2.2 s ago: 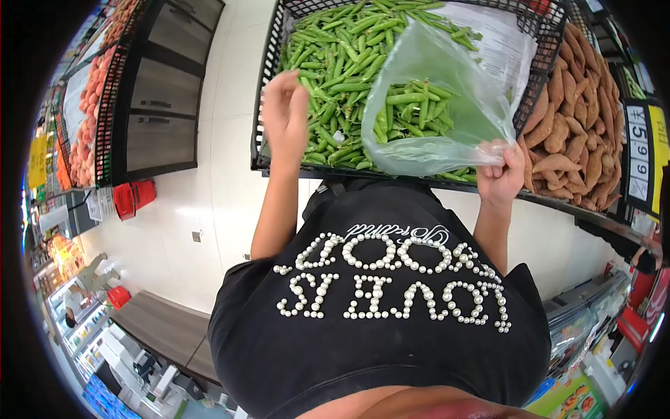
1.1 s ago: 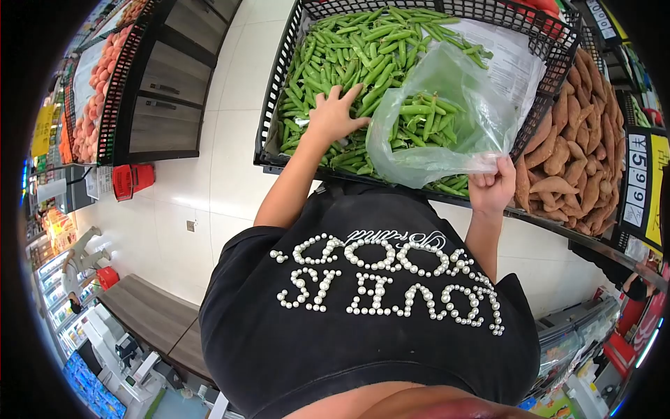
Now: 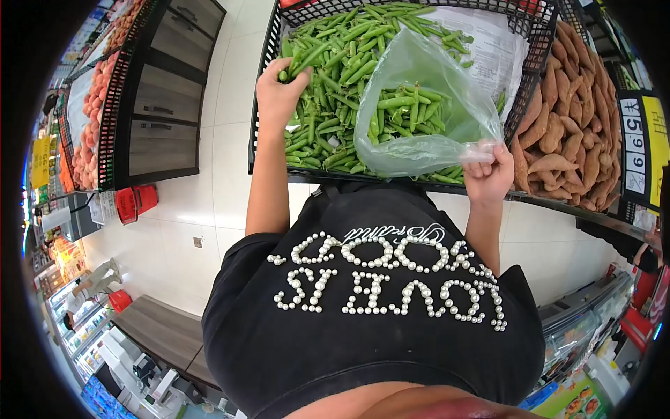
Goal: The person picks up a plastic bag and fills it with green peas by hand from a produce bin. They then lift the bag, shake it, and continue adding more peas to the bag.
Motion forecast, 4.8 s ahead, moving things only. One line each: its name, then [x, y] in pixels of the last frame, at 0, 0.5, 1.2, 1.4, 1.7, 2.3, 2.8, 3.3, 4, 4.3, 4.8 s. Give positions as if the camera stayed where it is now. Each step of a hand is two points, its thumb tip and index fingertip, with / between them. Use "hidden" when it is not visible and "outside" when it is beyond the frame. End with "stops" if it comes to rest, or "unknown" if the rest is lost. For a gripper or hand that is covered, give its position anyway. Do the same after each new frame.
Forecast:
translucent plastic bag: [423, 107] [425, 108] [429, 128] [426, 124] [429, 122] [428, 107] [425, 106] [429, 107] [431, 108] stops
handful of green pea pods: [297, 65] [308, 36] [429, 119] hidden hidden hidden hidden hidden hidden hidden hidden
handful of green pea pods: hidden hidden hidden hidden hidden hidden hidden hidden [336, 95] [325, 76] [340, 9]
left hand: [308, 72]/[303, 64] [325, 49]/[327, 29] [413, 124]/[423, 109] [430, 108]/[440, 81] [422, 106]/[430, 69] [308, 66]/[302, 55] [374, 73]/[358, 42] [369, 81]/[361, 62] [350, 107]/[344, 85] [339, 80]/[334, 67] [354, 5]/outside
right hand: [499, 145]/[493, 159] [498, 144]/[492, 157] [497, 143]/[490, 159] [493, 142]/[487, 158] [502, 143]/[495, 159] [494, 147]/[489, 159] [492, 142]/[485, 155] [490, 146]/[485, 158] [488, 149]/[484, 163] stops

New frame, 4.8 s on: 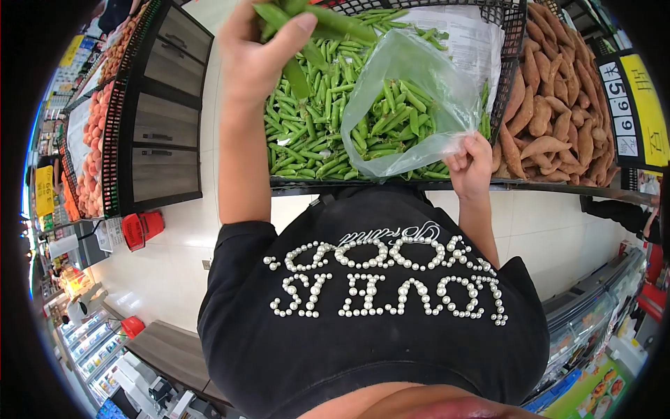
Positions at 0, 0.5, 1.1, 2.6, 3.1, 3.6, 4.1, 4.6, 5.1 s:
translucent plastic bag: [410, 107] [404, 134] [411, 132] [411, 113] [408, 113] [408, 118] [412, 120] [410, 122] [402, 124]
handful of green pea pods: [298, 25] [411, 113] hidden hidden hidden hidden hidden hidden hidden
single green pea pod: hidden hidden hidden [394, 123] [398, 137] [399, 154] [398, 157] [420, 129] hidden
left hand: [308, 20]/outside [431, 116]/[438, 104] [430, 138]/[443, 112] [398, 104]/[404, 89] [378, 134]/[381, 120] [376, 135]/[379, 124] [401, 102]/[407, 88] [400, 112]/[408, 83] [370, 114]/[379, 110]
right hand: [468, 138]/[465, 152] [476, 134]/[473, 150] [482, 125]/[479, 138] [405, 149]/[400, 135] [416, 147]/[412, 135] [407, 164]/[410, 153] [402, 167]/[404, 154] [425, 143]/[425, 122] [421, 119]/[417, 99]

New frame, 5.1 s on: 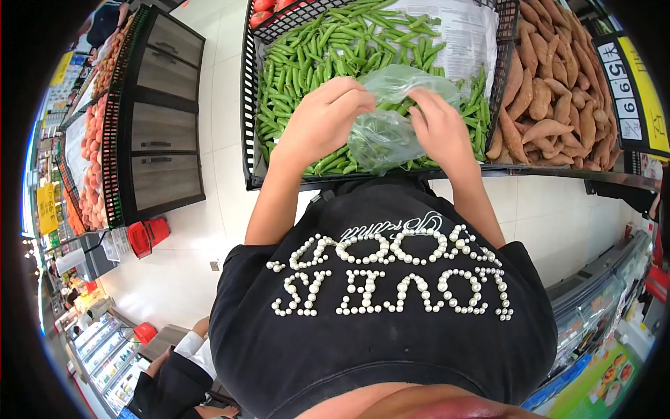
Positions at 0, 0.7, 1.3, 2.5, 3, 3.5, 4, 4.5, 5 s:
translucent plastic bag: [396, 115] [408, 115] [414, 108] [391, 117] [388, 117] [401, 107] [403, 110] [420, 110] [420, 116]
handful of green pea pods: hidden hidden hidden hidden hidden hidden [327, 60] [310, 22] outside
left hand: [361, 107]/[370, 102] [360, 126]/[366, 124] [401, 134]/[404, 119] [388, 181]/[343, 159] [301, 59]/[274, 60] [341, 74]/[312, 61] [339, 65]/[324, 51] [327, 27]/[306, 18] outside
right hand: [415, 108]/[410, 88] [469, 111]/[483, 99] [466, 101]/[466, 119] [490, 91]/[478, 132] [466, 98]/[461, 138] [477, 92]/[475, 125] [475, 111]/[472, 123] [482, 114]/[484, 129] [473, 97]/[475, 120]

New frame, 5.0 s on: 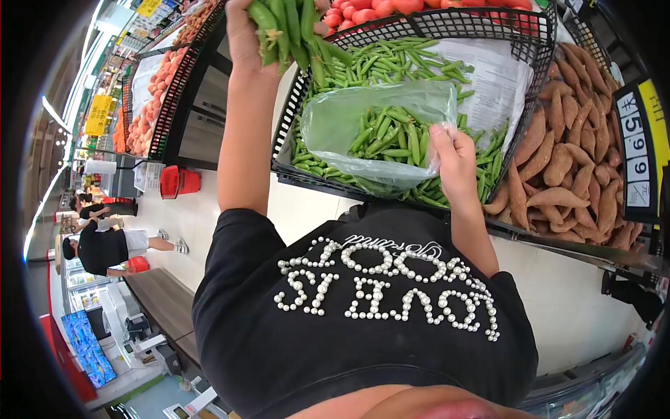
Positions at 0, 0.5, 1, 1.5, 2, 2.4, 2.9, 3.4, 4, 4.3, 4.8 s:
translucent plastic bag: [381, 134] [406, 143] [390, 142] [397, 149] [412, 146] [406, 137] [397, 136] [404, 136] [399, 137] [392, 136] [399, 137]
handful of green pea pods: [287, 27] [409, 125] hidden hidden hidden hidden hidden hidden hidden hidden hidden
few green pea pods: hidden hidden hidden hidden hidden hidden hidden hidden [527, 115] [382, 115] hidden
left hand: outside [398, 141]/[415, 118] [366, 167]/[366, 157] [375, 176]/[374, 149] [367, 164]/[370, 152] [349, 120]/[345, 111] [323, 106]/[327, 96] [343, 129]/[339, 89] [346, 118]/[345, 91] [346, 91]/[352, 78] [326, 99]/[326, 84]
right hand: [435, 126]/[435, 148] [465, 129]/[452, 154] [457, 137]/[447, 160] [478, 148]/[463, 167] [443, 156]/[450, 139] [426, 195]/[439, 161] [432, 192]/[440, 151] [444, 178]/[447, 165] [531, 117]/[536, 107] [399, 115]/[401, 104] [463, 148]/[471, 135]

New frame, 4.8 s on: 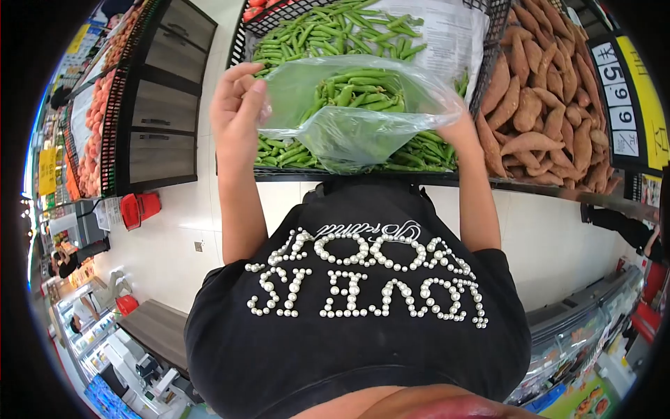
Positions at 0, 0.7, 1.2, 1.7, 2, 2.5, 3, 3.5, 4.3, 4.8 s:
translucent plastic bag: [358, 109] [345, 101] [353, 115] [353, 117] [353, 115] [357, 115] [350, 124] [340, 123] [347, 110] [352, 105]
handful of green pea pods: hidden hidden hidden hidden hidden [470, 53] [332, 70] hidden hidden hidden
left hand: [261, 83]/[259, 65] [373, 161]/[359, 141] [383, 203]/[381, 191] [371, 196]/[338, 176] [368, 193]/[329, 174] [369, 194]/[318, 167] [358, 186]/[298, 153] [326, 199]/[284, 163] [317, 189]/[281, 156] [317, 182]/[285, 153]
right hand: [427, 106]/[433, 91] [403, 163]/[405, 124] [412, 160]/[410, 130] [414, 157]/[407, 130] [417, 146]/[408, 123] [457, 50]/[468, 36] [313, 89]/[313, 52] [367, 88]/[351, 82] [399, 160]/[398, 125] [404, 156]/[403, 129]

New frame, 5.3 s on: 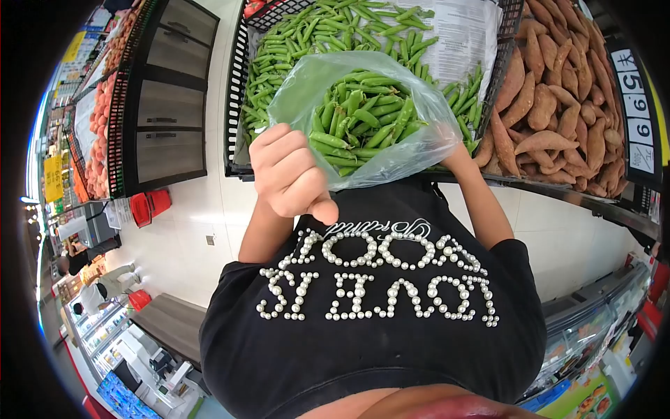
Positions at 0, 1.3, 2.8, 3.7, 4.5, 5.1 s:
translucent plastic bag: [363, 118] [377, 128] [352, 126] [357, 128] [380, 136] [368, 124]
handful of green pea pods: hidden hidden hidden [238, 21] [392, 155] hidden
left hand: [340, 221]/[301, 175] [333, 212]/[294, 173] [343, 82]/[333, 61] [261, 21]/outside [380, 160]/[407, 140] [271, 41]/[267, 34]
right hand: [425, 142]/[422, 130] [341, 165]/[325, 157] [433, 137]/[424, 141] [442, 140]/[436, 147] [472, 121]/[457, 141] [457, 140]/[448, 153]

